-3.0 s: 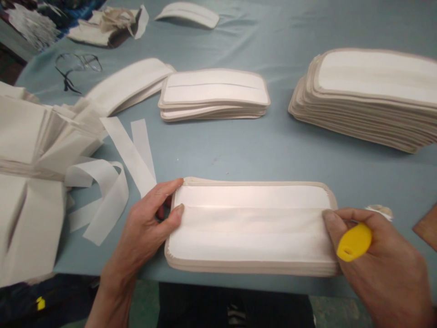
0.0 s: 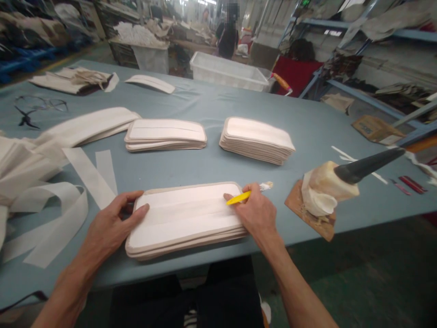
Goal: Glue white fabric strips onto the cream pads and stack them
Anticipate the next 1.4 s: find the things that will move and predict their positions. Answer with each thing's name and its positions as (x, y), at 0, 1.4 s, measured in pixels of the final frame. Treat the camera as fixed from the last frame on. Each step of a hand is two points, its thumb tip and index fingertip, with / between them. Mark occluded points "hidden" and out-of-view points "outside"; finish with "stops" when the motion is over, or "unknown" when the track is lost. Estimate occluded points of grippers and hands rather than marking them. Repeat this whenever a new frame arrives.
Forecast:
yellow-handled glue brush: (244, 195) (209, 244)
left hand: (147, 205)/(141, 196) (161, 250)/(164, 225)
right hand: (231, 196)/(244, 194) (191, 248)/(198, 239)

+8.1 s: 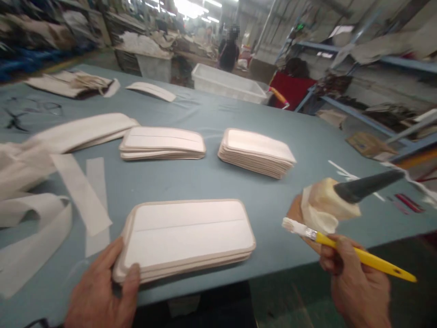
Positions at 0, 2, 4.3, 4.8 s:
yellow-handled glue brush: (338, 246) (270, 229) (288, 224) (282, 229)
right hand: (337, 235)/(326, 239) (255, 216)/(254, 224) (280, 215)/(275, 224) (277, 217)/(276, 227)

